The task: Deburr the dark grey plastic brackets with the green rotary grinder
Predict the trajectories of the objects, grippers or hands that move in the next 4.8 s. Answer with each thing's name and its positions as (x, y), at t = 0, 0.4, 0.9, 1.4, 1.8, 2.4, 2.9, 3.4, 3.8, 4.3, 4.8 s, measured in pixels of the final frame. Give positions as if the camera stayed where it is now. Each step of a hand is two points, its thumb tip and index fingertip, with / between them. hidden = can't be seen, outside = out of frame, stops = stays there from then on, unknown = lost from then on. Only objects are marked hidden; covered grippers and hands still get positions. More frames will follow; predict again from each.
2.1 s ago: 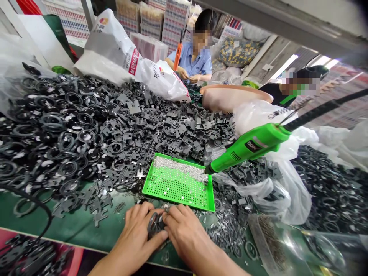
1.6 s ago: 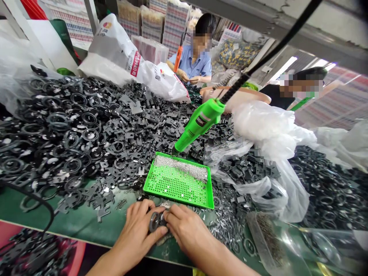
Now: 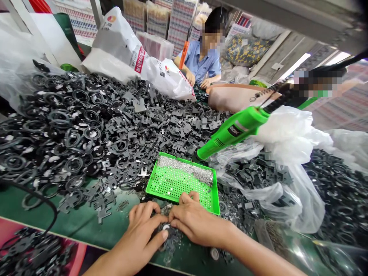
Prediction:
green rotary power tool: (233, 132) (233, 132) (233, 132) (233, 132) (233, 132) (203, 151) (248, 194) (250, 196) (259, 236) (264, 206) (252, 197)
dark grey plastic bracket: hidden hidden hidden hidden (167, 203) (173, 235) (173, 234) (173, 231) stops
left hand: (167, 231)/(169, 223) (167, 233)/(170, 225) (166, 235)/(168, 230) (160, 229)/(157, 214) (163, 208)/(167, 193) (158, 238)/(176, 223) (168, 239)/(175, 220) (166, 235)/(173, 219) stops
right hand: (173, 221)/(173, 226) (170, 224)/(174, 224) (170, 226)/(172, 225) (181, 154)/(179, 155) (177, 201)/(178, 204) (187, 159)/(193, 143) (255, 208)/(227, 177) (253, 206)/(229, 178) (259, 259)/(215, 211) (261, 223)/(225, 185) (247, 201)/(225, 178)

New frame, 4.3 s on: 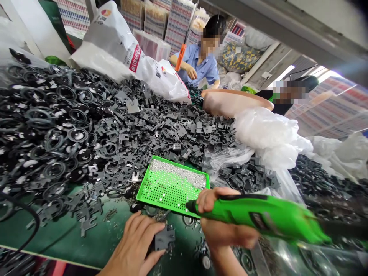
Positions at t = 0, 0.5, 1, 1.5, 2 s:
green rotary power tool: (256, 215) (244, 204) (243, 202) (250, 216) (227, 203)
left hand: (157, 244)/(164, 228) (158, 245)/(164, 228) (157, 246)/(164, 228) (156, 245)/(164, 227) (162, 253)/(162, 227)
right hand: (257, 239)/(220, 195) (242, 213)/(220, 187) (244, 214)/(220, 186) (249, 232)/(220, 195) (227, 224)/(200, 185)

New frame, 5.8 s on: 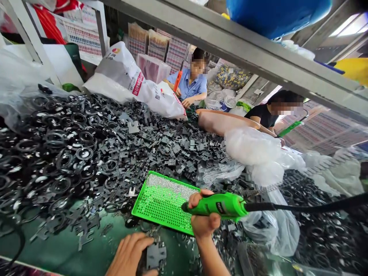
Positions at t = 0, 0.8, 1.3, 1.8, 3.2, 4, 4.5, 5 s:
green rotary power tool: (217, 205) (236, 222) (216, 253) (230, 246) hidden hidden (227, 211) (223, 196)
right hand: (217, 216)/(202, 193) (228, 239)/(205, 201) outside/(173, 230) (213, 238)/(186, 216) unknown

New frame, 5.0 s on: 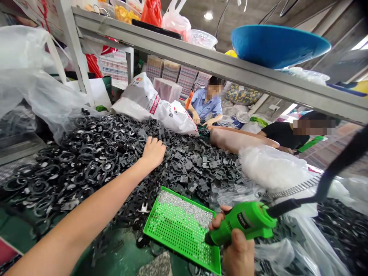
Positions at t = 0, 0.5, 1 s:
green rotary power tool: (241, 222) (217, 184) (217, 184)
left hand: (170, 149)/(168, 145) outside (130, 253)/(136, 248)
right hand: (236, 225)/(223, 209) (216, 275)/outside outside

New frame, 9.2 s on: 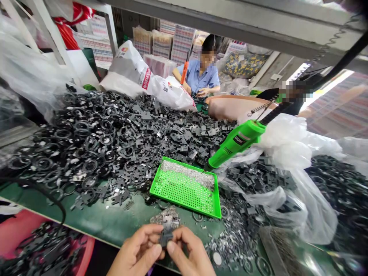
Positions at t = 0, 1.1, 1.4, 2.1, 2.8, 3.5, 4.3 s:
dark grey notched bracket: (166, 235) (173, 226) (171, 225) (165, 214) (138, 191) (148, 194) (169, 225)
left hand: (156, 243)/(162, 229) (124, 201)/(126, 197) (126, 203)/(127, 204) (133, 192)/(130, 195) (137, 195)/(133, 208) (140, 194)/(139, 193) (159, 229)/(163, 214)
right hand: (168, 239)/(170, 249) (180, 226)/(181, 235) (178, 225)/(179, 234) (167, 213)/(169, 220) (143, 193)/(140, 191) (152, 192)/(153, 198) (177, 224)/(178, 238)

